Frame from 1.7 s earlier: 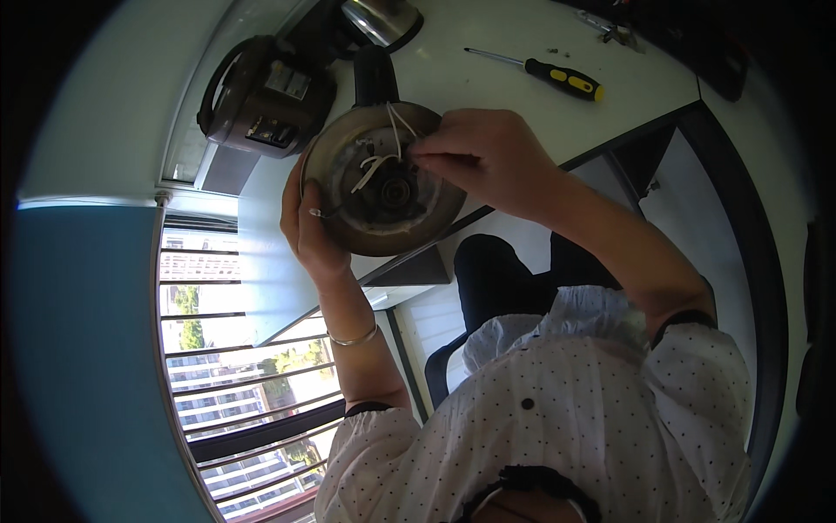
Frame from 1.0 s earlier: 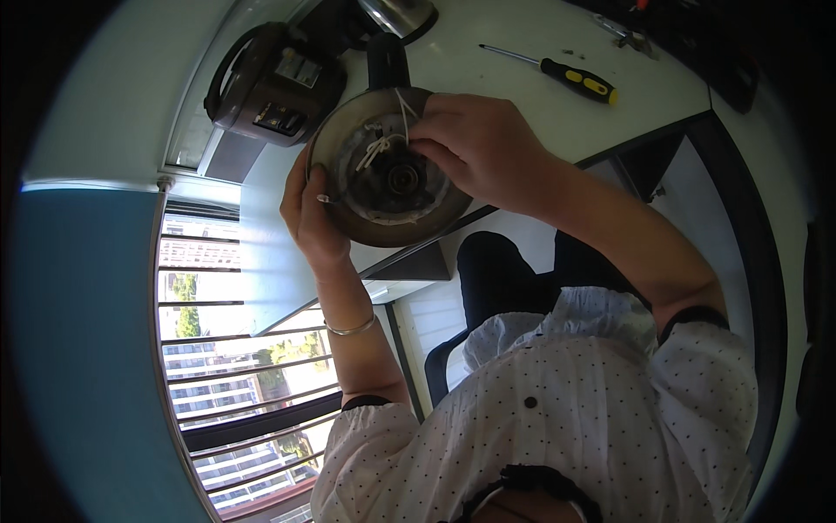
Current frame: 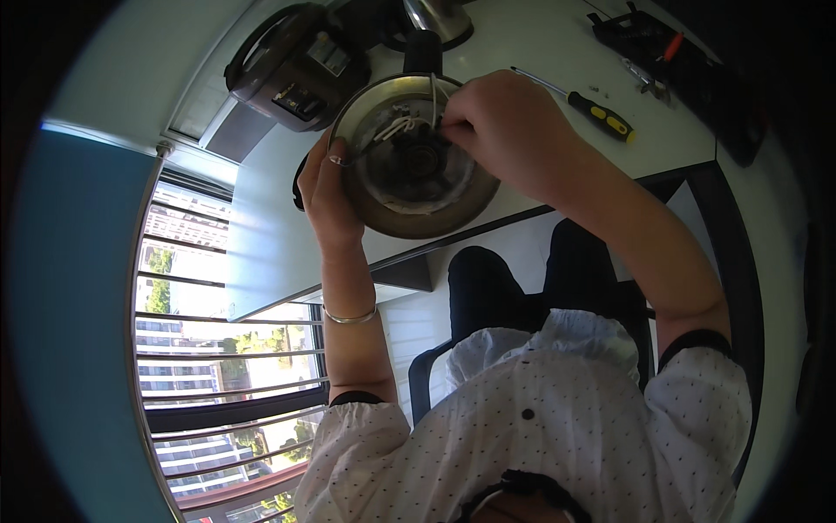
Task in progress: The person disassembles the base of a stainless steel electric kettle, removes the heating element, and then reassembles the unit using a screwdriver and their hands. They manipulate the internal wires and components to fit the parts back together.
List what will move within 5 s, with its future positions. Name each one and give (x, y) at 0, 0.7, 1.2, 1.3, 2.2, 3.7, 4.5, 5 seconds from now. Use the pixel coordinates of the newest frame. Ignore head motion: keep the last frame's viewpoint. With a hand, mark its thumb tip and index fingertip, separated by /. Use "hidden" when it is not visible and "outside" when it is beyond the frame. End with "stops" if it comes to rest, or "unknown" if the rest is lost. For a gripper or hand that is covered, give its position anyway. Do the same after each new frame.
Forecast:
stainless steel electric kettle with exposed base wiring: (414, 154) (413, 148) (398, 145) (397, 146) (404, 145) (422, 150) (439, 156) (436, 155)
left hand: (334, 148)/(345, 126) (335, 133)/(348, 115) (323, 140)/(340, 120) (322, 140)/(337, 120) (326, 141)/(342, 124) (347, 138)/(350, 121) stops
right hand: (451, 130)/(458, 129) (454, 137)/(448, 127) (452, 146)/(446, 138) (451, 148)/(447, 139) (446, 133)/(444, 112) (446, 125)/(446, 108) (431, 102)/(448, 85) (467, 125)/(476, 106)

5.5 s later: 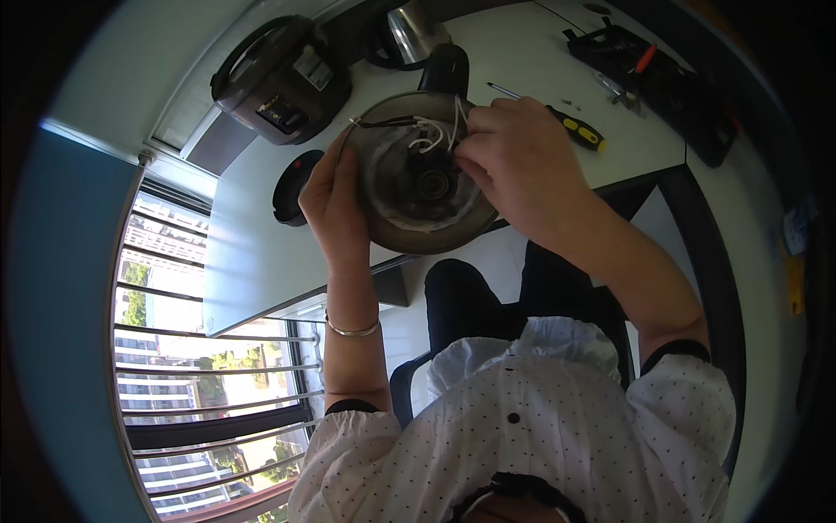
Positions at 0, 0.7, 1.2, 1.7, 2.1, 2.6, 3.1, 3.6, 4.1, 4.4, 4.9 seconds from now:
stainless steel electric kettle with exposed base wiring: (426, 169) (449, 167) (451, 166) (452, 170) (446, 171) (440, 172) (432, 170) stops
left hand: (348, 152)/(347, 130) (399, 158)/(386, 132) (400, 154)/(389, 132) (400, 155)/(389, 131) (391, 159)/(381, 134) (385, 156)/(375, 130) (361, 156)/(354, 129) stops
right hand: (471, 161)/(469, 157) (499, 159)/(501, 155) (501, 161)/(501, 159) (499, 166)/(501, 165) (495, 165)/(496, 162) (488, 167)/(488, 165) (483, 188)/(476, 173) (479, 201)/(472, 183) (482, 190)/(468, 177) (484, 192)/(468, 178) (469, 182)/(473, 181)

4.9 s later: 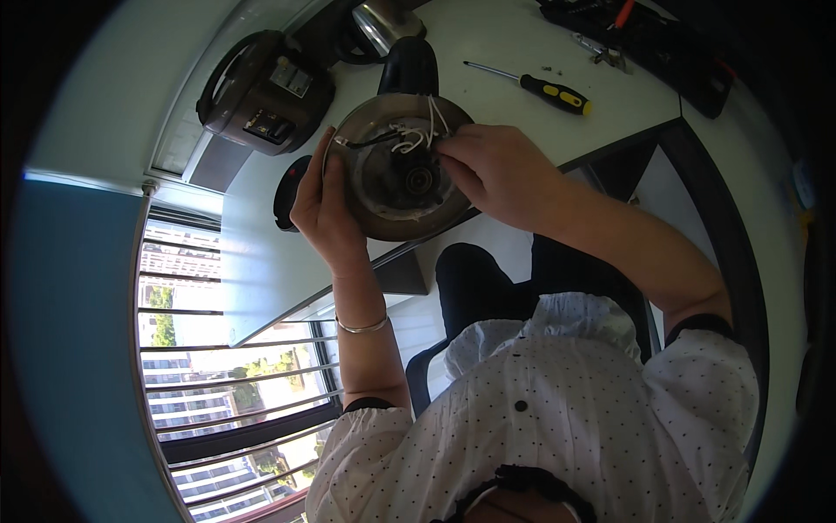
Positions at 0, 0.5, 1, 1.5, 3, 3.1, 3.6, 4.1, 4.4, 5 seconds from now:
stainless steel electric kettle with exposed base wiring: (404, 162) (403, 161) (405, 162) (383, 156) (394, 142) (392, 140) (389, 136) (396, 139) (400, 137) (402, 129)
left hand: (330, 158)/(324, 136) (330, 157)/(324, 134) (330, 158)/(322, 136) (302, 154)/(310, 140) (332, 138)/(328, 128) (332, 138)/(327, 128) (343, 132)/(328, 118) (362, 135)/(343, 115) (379, 137)/(354, 114) (382, 135)/(355, 118)
right hand: (447, 166)/(451, 164) (447, 171)/(446, 167) (461, 170)/(445, 158) (444, 157)/(431, 144) (401, 160)/(398, 101) (401, 154)/(399, 101) (419, 137)/(419, 89) (434, 124)/(431, 73) (443, 119)/(443, 70) (459, 108)/(455, 60)

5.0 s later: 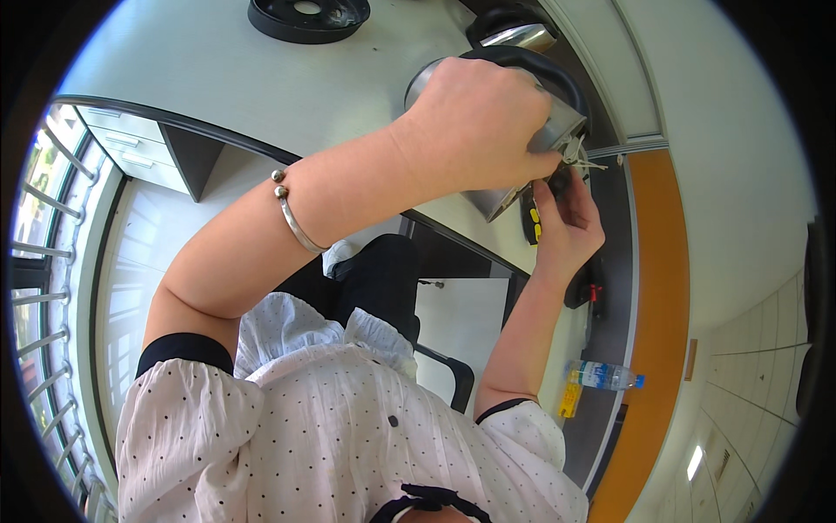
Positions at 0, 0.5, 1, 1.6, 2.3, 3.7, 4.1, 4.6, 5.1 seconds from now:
stainless steel electric kettle with exposed base wiring: (503, 137) (503, 133) (492, 119) (484, 100) (487, 97) (492, 87) (489, 86) (488, 82) (491, 70)
left hand: (534, 150)/(529, 104) (532, 136)/(523, 96) (541, 86)/(497, 72) (526, 33)/(491, 39) (529, 42)/(512, 39) (543, 36)/(508, 40) (539, 40)/(506, 42) (538, 37)/(504, 37) (518, 33)/outside
right hand: (535, 183)/(566, 166) (537, 174)/(569, 157) (550, 136)/(575, 116) (567, 112)/(579, 91) (567, 118)/(581, 76) (570, 108)/(584, 65) (552, 98)/(577, 61) (564, 100)/(578, 57) (559, 85)/(559, 37)

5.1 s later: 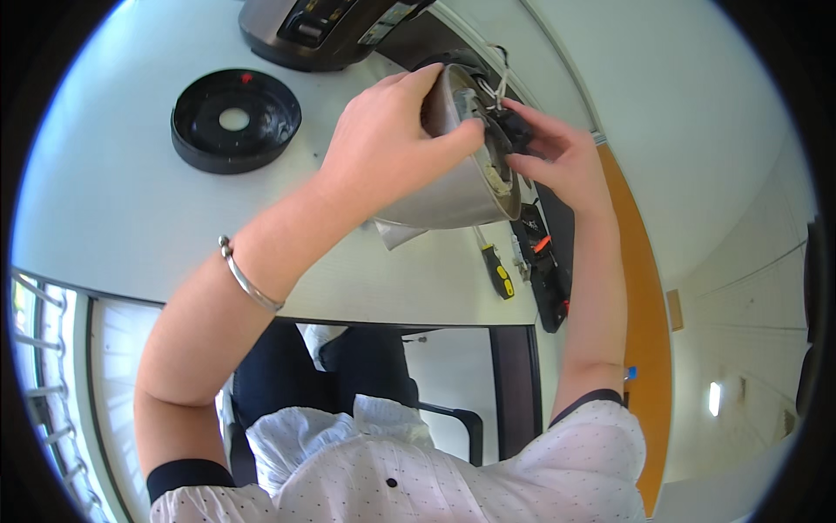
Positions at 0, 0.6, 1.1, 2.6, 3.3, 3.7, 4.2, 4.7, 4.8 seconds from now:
stainless steel electric kettle with exposed base wiring: (441, 166) (454, 187) (457, 191) (447, 186) (444, 181) (447, 184) (443, 180) (466, 196) (470, 201)
left hand: (467, 128)/(438, 74) (470, 136)/(446, 83) (465, 147)/(441, 115) (458, 112)/(429, 103) (458, 102)/(431, 100) (485, 164)/(435, 99) (472, 147)/(426, 96) (463, 150)/(426, 112) (468, 159)/(428, 117)
right hand: (510, 162)/(502, 104) (508, 156)/(484, 102) (510, 159)/(480, 106) (496, 141)/(478, 107) (501, 130)/(480, 100) (507, 136)/(486, 100) (510, 148)/(495, 104) (513, 141)/(496, 110) (516, 146)/(498, 114)

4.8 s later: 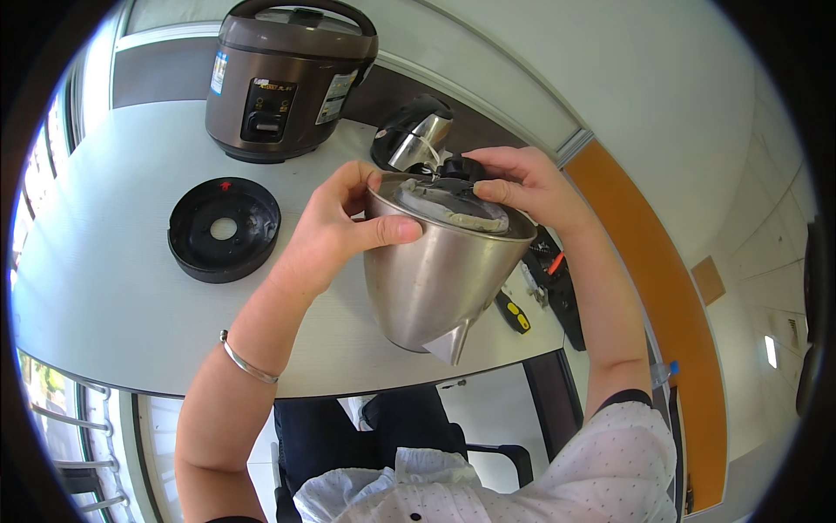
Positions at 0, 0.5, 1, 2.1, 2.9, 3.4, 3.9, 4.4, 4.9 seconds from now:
stainless steel electric kettle with exposed base wiring: (441, 264) (463, 276) (467, 279) (478, 278) stops
left hand: (421, 230)/(381, 195) (436, 253)/(398, 214) (448, 267)/(404, 220) (471, 306)/(423, 229) (471, 310)/(429, 234) (469, 312)/(429, 239) (462, 315)/(428, 242) stops
right hand: (475, 193)/(453, 163) (485, 200)/(464, 177) (493, 206)/(472, 178) (519, 223)/(488, 181) (526, 223)/(487, 179) (525, 223)/(486, 179) (518, 227)/(486, 184) (519, 231)/(482, 188) (516, 238)/(489, 192)

